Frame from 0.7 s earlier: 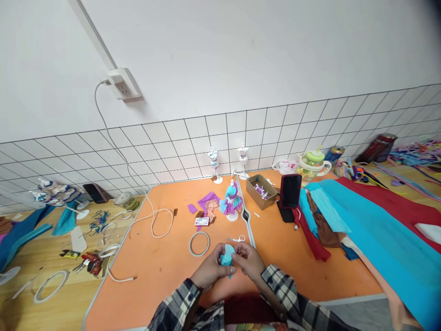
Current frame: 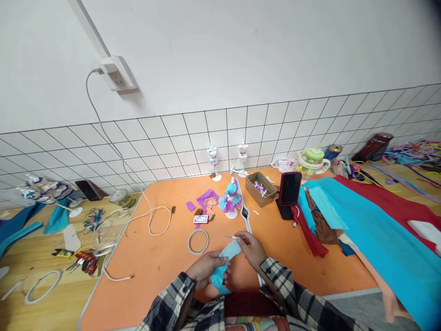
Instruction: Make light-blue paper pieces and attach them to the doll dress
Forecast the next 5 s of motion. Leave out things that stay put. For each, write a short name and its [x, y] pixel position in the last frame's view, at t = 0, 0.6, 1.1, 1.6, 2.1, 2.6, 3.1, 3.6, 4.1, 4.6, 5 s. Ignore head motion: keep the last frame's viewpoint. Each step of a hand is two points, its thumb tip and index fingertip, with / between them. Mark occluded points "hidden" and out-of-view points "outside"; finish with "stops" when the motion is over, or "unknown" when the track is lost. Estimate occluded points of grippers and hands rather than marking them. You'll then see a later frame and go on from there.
light-blue paper strip: [223, 266] [216, 253] [216, 251] [215, 248] [212, 237] [217, 241] [227, 238] [220, 255] [216, 265] [213, 252] [217, 254]
small metal scissors: [239, 238] [239, 239] [243, 254] [243, 254] [241, 251] [237, 250] [240, 256] [238, 266] [234, 273] [236, 269] [236, 270]
left hand: [230, 258]/[229, 264] [221, 242]/[221, 248] [222, 241]/[220, 247] [222, 238]/[219, 245] [220, 231]/[218, 237] [227, 235]/[223, 239] [225, 248]/[219, 225] [221, 276]/[224, 237] [214, 233]/[214, 239] [222, 260]/[222, 241] [220, 262]/[223, 251]
right hand: [237, 240]/[234, 240] [244, 241]/[240, 240] [252, 257]/[243, 249] [253, 262]/[246, 257] [246, 265]/[245, 255] [237, 263]/[237, 251] [243, 270]/[237, 259] [242, 277]/[234, 269] [239, 288]/[231, 278] [244, 285]/[232, 273] [246, 287]/[231, 274]

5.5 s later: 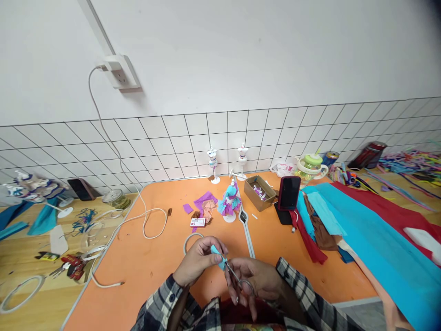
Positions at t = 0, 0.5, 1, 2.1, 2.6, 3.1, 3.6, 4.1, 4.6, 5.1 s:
light-blue paper strip: [218, 257] [223, 241] [224, 237] [219, 233] stops
small metal scissors: [236, 277] [240, 245] [238, 250] [241, 238] [234, 246] [230, 255] [226, 261] [238, 258] [233, 249] [237, 246]
left hand: [221, 259]/[221, 253] [220, 241]/[223, 236] [220, 240]/[221, 234] unknown
right hand: [246, 293]/[229, 280] [245, 257]/[233, 248] [243, 264]/[234, 253] [247, 247]/[244, 238] [239, 243]/[239, 244] [236, 252]/[238, 252] [234, 259]/[234, 258] [243, 256]/[241, 253] [238, 244]/[239, 246] [235, 244]/[235, 245]

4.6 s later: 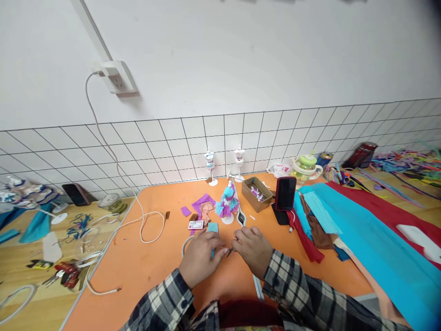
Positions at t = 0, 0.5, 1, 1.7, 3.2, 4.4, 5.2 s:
small metal scissors: [231, 250] [235, 247] [240, 243] [240, 264] [241, 291] [234, 281] [243, 266]
left hand: [224, 249]/[226, 247] [221, 253]/[222, 259] [191, 239]/[195, 246] [214, 235]/[221, 229] [213, 246]/[215, 252] [219, 275]/[223, 282] [199, 229]/[196, 240]
right hand: [236, 245]/[237, 247] [233, 245]/[233, 246] [246, 236]/[244, 238] [251, 273]/[234, 287] [253, 281]/[255, 316] [244, 279]/[244, 308] [255, 256]/[250, 295]

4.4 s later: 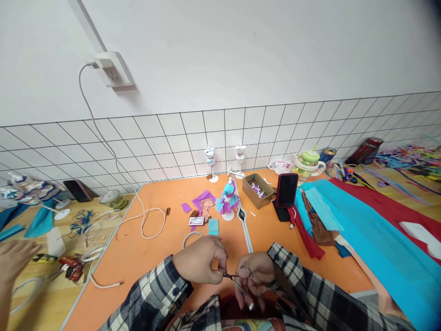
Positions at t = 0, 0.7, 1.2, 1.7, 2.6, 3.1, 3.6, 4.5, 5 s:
light-blue paper strip: [214, 228] [214, 228] [214, 228] [220, 229] [228, 240] [223, 244] hidden [216, 247] [220, 250]
small metal scissors: [234, 278] [243, 263] [244, 260] [243, 253] [246, 266] [237, 258] [235, 268] stops
left hand: [219, 271]/[223, 278] [199, 226]/[196, 237] unknown
right hand: [244, 276]/[244, 304] [255, 254]/[250, 291] [257, 258]/[249, 289] [248, 260]/[239, 269] [248, 286]/[240, 290] [234, 267]/[234, 272] [235, 286]/[227, 285] [241, 285]/[226, 283] [241, 285]/[226, 283]

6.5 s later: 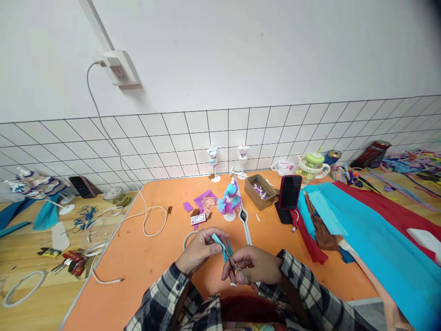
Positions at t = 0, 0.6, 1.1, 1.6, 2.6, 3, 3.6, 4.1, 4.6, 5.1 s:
light-blue paper strip: [222, 247] [220, 255] [220, 259] [220, 251] [222, 245] [222, 251] [221, 245] [221, 249] [222, 252] [223, 256]
small metal scissors: [234, 265] [234, 265] [235, 266] [233, 263] [234, 262] [235, 266] [233, 256] [231, 258] [233, 258] [235, 262]
left hand: [222, 249]/[227, 239] [226, 257]/[223, 259] [226, 259]/[224, 259] [223, 247]/[224, 252] [223, 242]/[224, 245] [223, 245]/[223, 249] [227, 245]/[226, 248] [223, 236]/[224, 238] [225, 243]/[224, 245] [227, 247]/[224, 250]
right hand: [236, 283]/[223, 281] [240, 283]/[226, 287] [240, 283]/[228, 287] [239, 276]/[221, 278] [237, 274]/[221, 274] [234, 278]/[223, 280] [235, 266]/[223, 271] [234, 268]/[220, 268] [234, 270]/[223, 272] [237, 272]/[222, 275]

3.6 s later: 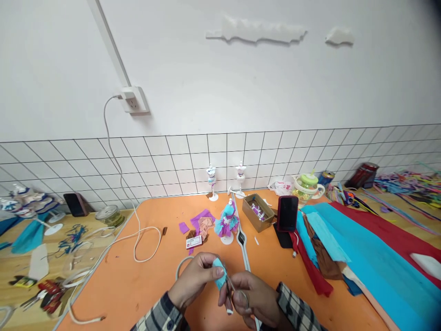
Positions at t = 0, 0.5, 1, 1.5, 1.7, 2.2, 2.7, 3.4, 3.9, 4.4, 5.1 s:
light-blue paper strip: [219, 274] [219, 279] [220, 283] [221, 287] [221, 288] [221, 295] [220, 292] [219, 281] [216, 293] [212, 303] [212, 303]
small metal scissors: [232, 288] [229, 290] [232, 290] [233, 295] [234, 294] [234, 295] [234, 287] [236, 265] [233, 260] [213, 249] [206, 257]
small light-blue paper piece: hidden hidden hidden hidden hidden hidden hidden hidden [223, 270] [207, 258] [204, 245]
left hand: [225, 274]/[224, 278] [221, 264]/[222, 266] [223, 272]/[221, 275] [225, 277]/[221, 280] [227, 279]/[224, 281] [227, 284]/[226, 285] [225, 277]/[223, 279] [221, 270]/[219, 266] [222, 280]/[220, 275] [196, 277]/[205, 277] [187, 249]/[199, 239]
right hand: [233, 300]/[221, 307] [232, 302]/[217, 303] [233, 305]/[221, 308] [236, 308]/[219, 312] [234, 309]/[222, 312] [239, 305]/[226, 315] [238, 297]/[226, 302] [227, 268]/[233, 269] [226, 267]/[231, 267] [216, 254]/[212, 250] [212, 259]/[206, 254]

